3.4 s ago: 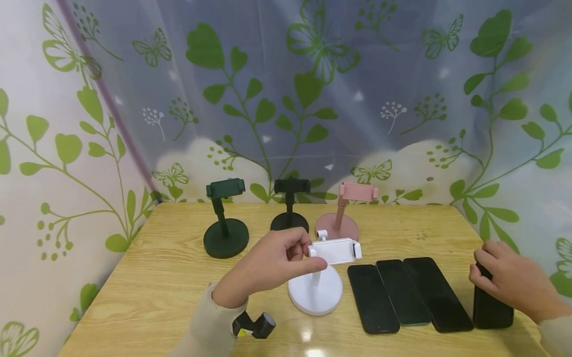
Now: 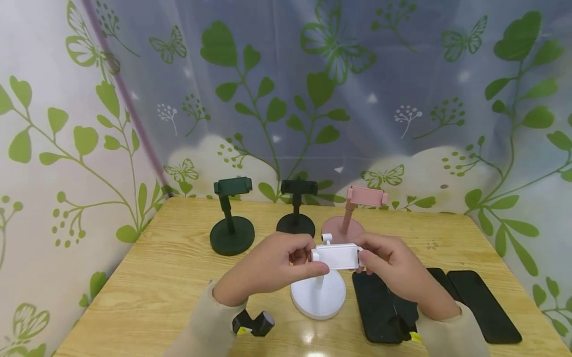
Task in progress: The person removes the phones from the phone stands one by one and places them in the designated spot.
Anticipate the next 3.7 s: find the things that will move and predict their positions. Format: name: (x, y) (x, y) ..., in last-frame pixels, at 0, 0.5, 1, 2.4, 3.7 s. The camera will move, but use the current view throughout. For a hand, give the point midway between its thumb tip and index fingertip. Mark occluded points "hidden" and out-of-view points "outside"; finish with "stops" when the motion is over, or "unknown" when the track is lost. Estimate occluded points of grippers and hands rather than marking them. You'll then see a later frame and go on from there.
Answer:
white phone stand: (323, 281) (322, 279) (346, 275) (405, 219) (395, 214)
left hand: (317, 263) (315, 260) (310, 236) (313, 244) (316, 241)
right hand: (349, 248) (344, 246) (382, 229) (431, 188) (420, 238)

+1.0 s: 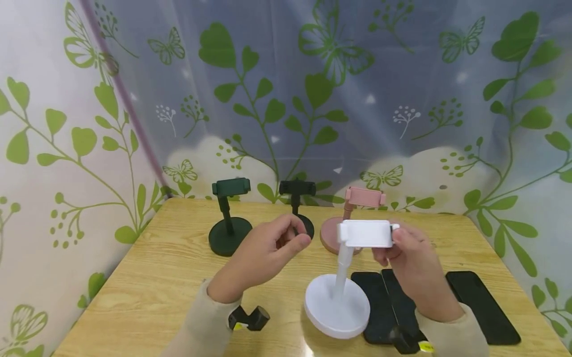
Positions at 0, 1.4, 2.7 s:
white phone stand: (344, 276) (403, 220) (393, 215)
right hand: (379, 229) (430, 189) (418, 238)

